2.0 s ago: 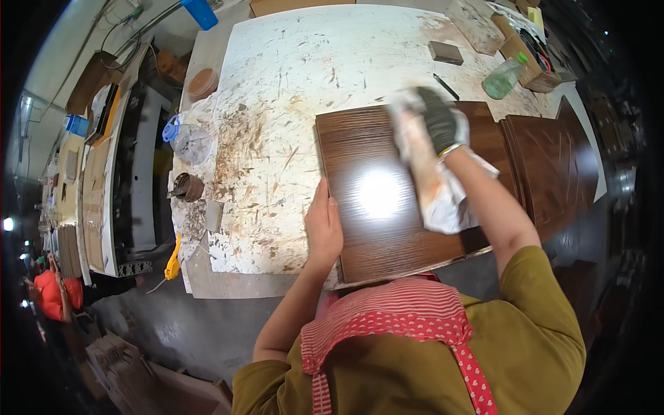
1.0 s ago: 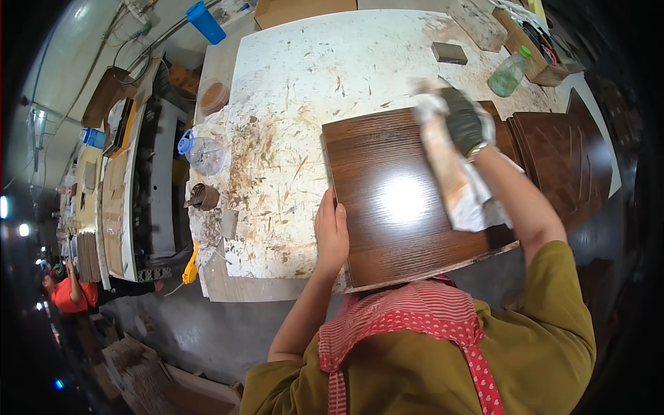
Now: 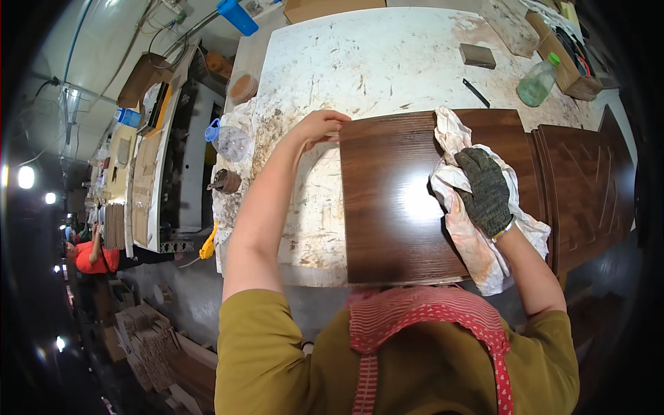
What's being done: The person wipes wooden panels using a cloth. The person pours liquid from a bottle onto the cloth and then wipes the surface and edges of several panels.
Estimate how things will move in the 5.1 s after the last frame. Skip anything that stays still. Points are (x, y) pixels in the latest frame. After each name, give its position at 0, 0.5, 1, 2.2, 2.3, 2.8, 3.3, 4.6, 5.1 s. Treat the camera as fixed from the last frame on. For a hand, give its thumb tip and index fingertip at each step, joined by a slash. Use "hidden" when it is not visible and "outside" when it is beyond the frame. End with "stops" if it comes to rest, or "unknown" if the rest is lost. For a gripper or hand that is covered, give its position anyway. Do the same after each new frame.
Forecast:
stained white cloth: (472, 202) (456, 206) (497, 202) (504, 215) (504, 215) (510, 202) (501, 179) (564, 259) (551, 187)
left hand: (346, 126)/(350, 124) (376, 115)/(372, 99) (415, 129)/(406, 113) (501, 117)/(493, 114) (501, 117)/(493, 114) (489, 113)/(482, 112) (489, 113)/(483, 114) (481, 151)/(488, 147) (519, 179)/(510, 143)
right hand: (461, 186)/(460, 157) (448, 209)/(444, 188) (496, 171)/(501, 151) (494, 233)/(502, 201) (495, 232)/(502, 201) (511, 192)/(515, 173) (510, 123)/(513, 118) (593, 224)/(609, 186) (609, 209)/(594, 177)

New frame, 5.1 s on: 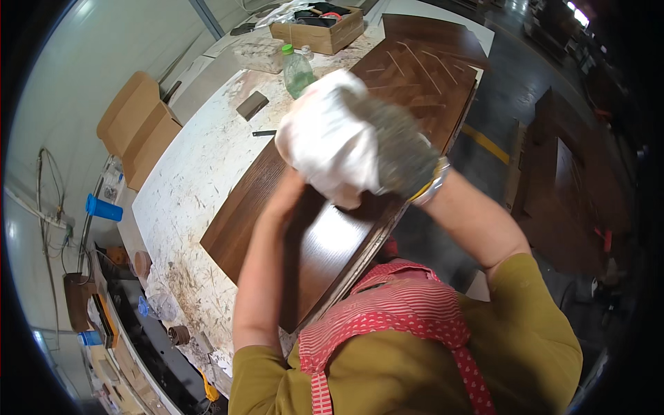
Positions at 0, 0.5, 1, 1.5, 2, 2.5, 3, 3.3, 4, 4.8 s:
stained white cloth: (327, 140) (274, 199) (313, 196) (323, 186) (329, 160) (333, 190) (335, 192) (335, 193) (335, 195) (314, 205)
clear plastic bottle with green cap: (298, 73) (298, 73) (298, 73) (298, 73) (261, 95) (269, 190) (269, 184) (260, 188) (279, 180) (278, 76)
left hand: (314, 161)/(299, 144) (219, 178)/(244, 160) (264, 162)/(279, 159) (295, 88)/(264, 72) (260, 105)/(253, 84) (269, 190)/(278, 170) (272, 183)/(281, 172) (265, 188)/(273, 178) (275, 189)/(275, 166) (264, 90)/(250, 87)
right hand: (346, 97)/(317, 100) (347, 169)/(342, 167) (342, 168)/(323, 175) (350, 185)/(339, 184) (347, 144)/(324, 151) (331, 186)/(323, 163) (343, 180)/(335, 158) (340, 184)/(334, 158) (352, 186)/(335, 183) (350, 215)/(338, 209)

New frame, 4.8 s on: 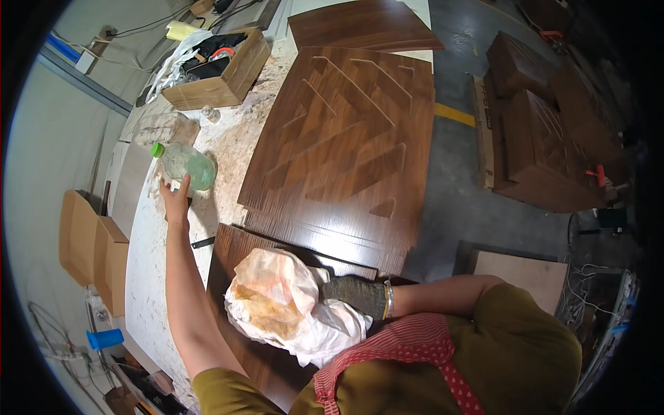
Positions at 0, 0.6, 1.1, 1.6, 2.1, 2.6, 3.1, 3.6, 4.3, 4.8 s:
stained white cloth: (288, 306) (379, 176) (406, 213) (443, 233) (324, 284) (249, 220) (287, 324) (265, 370) (296, 374) (313, 355)
left hand: (186, 176)/(171, 174) (318, 178)/(307, 153) (319, 174)/(308, 153) (369, 244)/(354, 207) (274, 313)/(278, 300) (234, 328)/(213, 317) (222, 336)/(208, 323) (203, 339)/(202, 329) (203, 339)/(201, 329) (227, 301)/(203, 291)
right hand: (329, 303)/(315, 300) (416, 195)/(399, 174) (399, 217)/(377, 196) (464, 171)/(443, 146) (321, 239)/(298, 222) (231, 236)/(218, 232) (309, 353)/(295, 347) (277, 390)/(264, 383) (310, 394)/(292, 390) (325, 375)/(304, 365)

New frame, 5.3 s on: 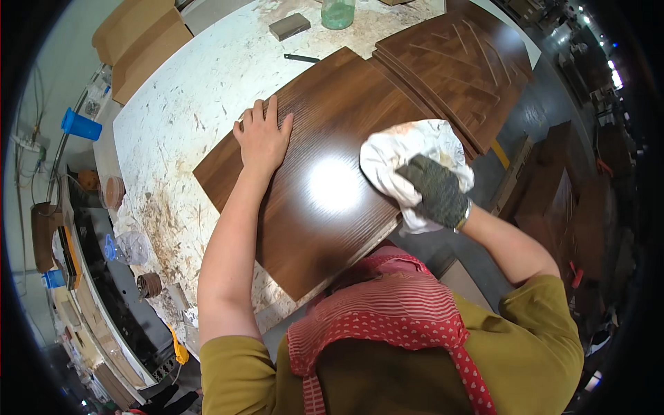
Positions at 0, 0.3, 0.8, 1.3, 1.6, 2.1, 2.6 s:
stained white cloth: (415, 164) (390, 98) (465, 196) (455, 234) (458, 204) (499, 153) (410, 183)
brown wooden panel with one grooved face: (316, 166) (316, 166) (339, 164) (297, 105) (349, 134) (331, 189) (312, 190)
left hand: (288, 119)/(272, 99) (295, 116)/(279, 94) (284, 107)/(258, 100) (212, 21)/(183, 28) (342, 206)/(353, 192) (286, 185)/(272, 166) (258, 180)/(244, 158)
right hand: (408, 179)/(401, 159) (359, 58)/(355, 45) (461, 214)/(469, 188) (467, 230)/(477, 217) (472, 198)/(472, 191) (527, 145)/(522, 128) (400, 199)/(380, 173)

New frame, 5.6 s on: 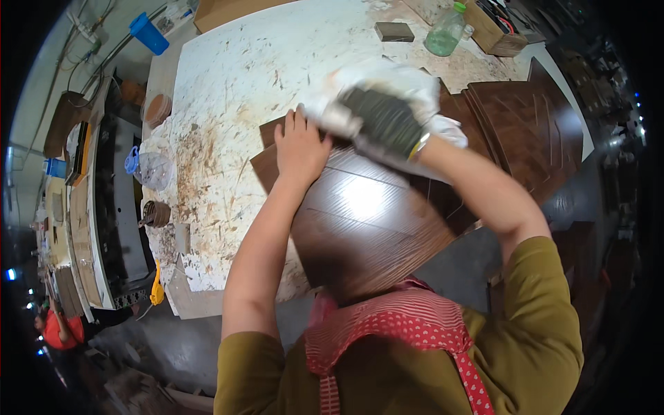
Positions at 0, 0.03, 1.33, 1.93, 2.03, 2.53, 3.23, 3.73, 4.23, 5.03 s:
stained white cloth: (384, 109) (394, 108) (467, 135) (475, 145) (474, 143) (477, 147) (475, 146) (472, 141) (431, 148) (463, 128)
left hand: (348, 137)/(336, 110) (342, 130)/(328, 105) (338, 126)/(327, 107) (384, 101)/(363, 93) (378, 101)/(362, 89) (383, 101)/(373, 92) (350, 65)/(355, 74) (351, 97)/(342, 98) stops
right hand: (401, 87)/(398, 76) (382, 102)/(377, 82) (462, 86)/(465, 75) (469, 143)/(474, 122) (467, 142)/(472, 121) (467, 145)/(472, 122) (468, 142)/(473, 124) (466, 115)/(472, 99) (409, 102)/(408, 99) (445, 127)/(442, 123)

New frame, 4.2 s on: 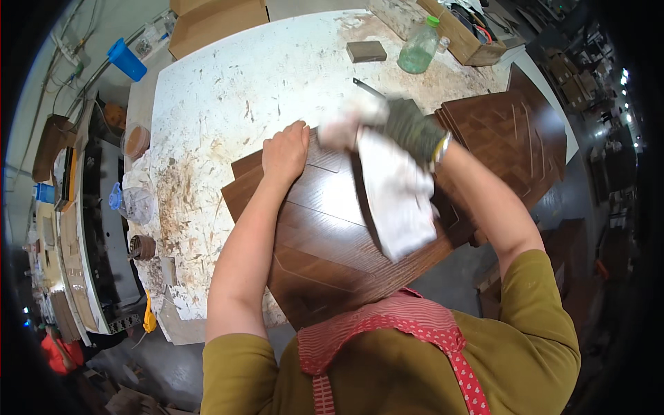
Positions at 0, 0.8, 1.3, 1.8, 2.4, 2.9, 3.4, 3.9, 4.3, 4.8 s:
stained white cloth: (389, 176) (425, 148) (404, 217) (301, 156) (428, 137) (482, 194) (483, 289) (389, 309) (395, 310) (420, 306)
brown wooden panel with one grooved face: (342, 213) (342, 213) (342, 213) (342, 213) (342, 213) (342, 213) (342, 213) (349, 200) (356, 187) (466, 178)
left hand: (306, 131)/(301, 130) (305, 127)/(300, 129) (290, 114)/(289, 115) (260, 130)/(266, 127) (246, 146)/(244, 140) (305, 142)/(300, 120) (337, 144)/(321, 115) (312, 121)/(290, 119) (325, 95)/(292, 95) (530, 40)/(500, 34)
right hand: (362, 133)/(362, 128) (405, 149)/(402, 145) (396, 199)/(390, 181) (290, 149)/(284, 142) (411, 103)/(419, 94) (488, 187)/(492, 174) (478, 288)/(480, 278) (379, 303)/(378, 284) (383, 304)/(382, 292) (407, 312)/(403, 305)

